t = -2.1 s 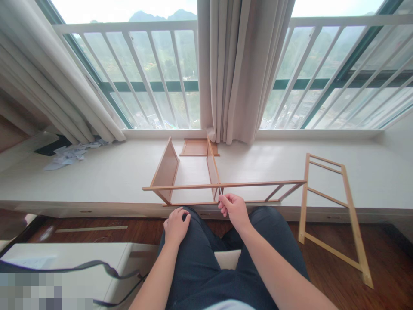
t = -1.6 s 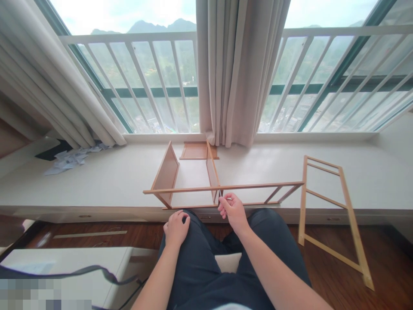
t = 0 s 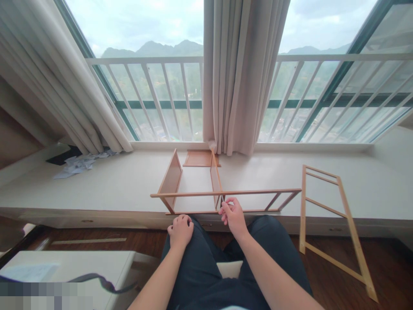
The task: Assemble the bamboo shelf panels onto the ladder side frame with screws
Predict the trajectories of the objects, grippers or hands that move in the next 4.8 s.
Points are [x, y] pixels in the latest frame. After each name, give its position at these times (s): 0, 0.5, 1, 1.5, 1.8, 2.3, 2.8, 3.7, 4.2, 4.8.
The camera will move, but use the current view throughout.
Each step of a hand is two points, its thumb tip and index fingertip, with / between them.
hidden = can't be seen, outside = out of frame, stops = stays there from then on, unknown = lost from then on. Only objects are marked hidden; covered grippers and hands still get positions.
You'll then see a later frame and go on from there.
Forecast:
right hand: [223, 202]/[226, 203] [223, 202]/[226, 202] [222, 202]/[222, 202] [222, 204]/[222, 202] [222, 212]/[222, 203] [218, 210]/[222, 203] stops

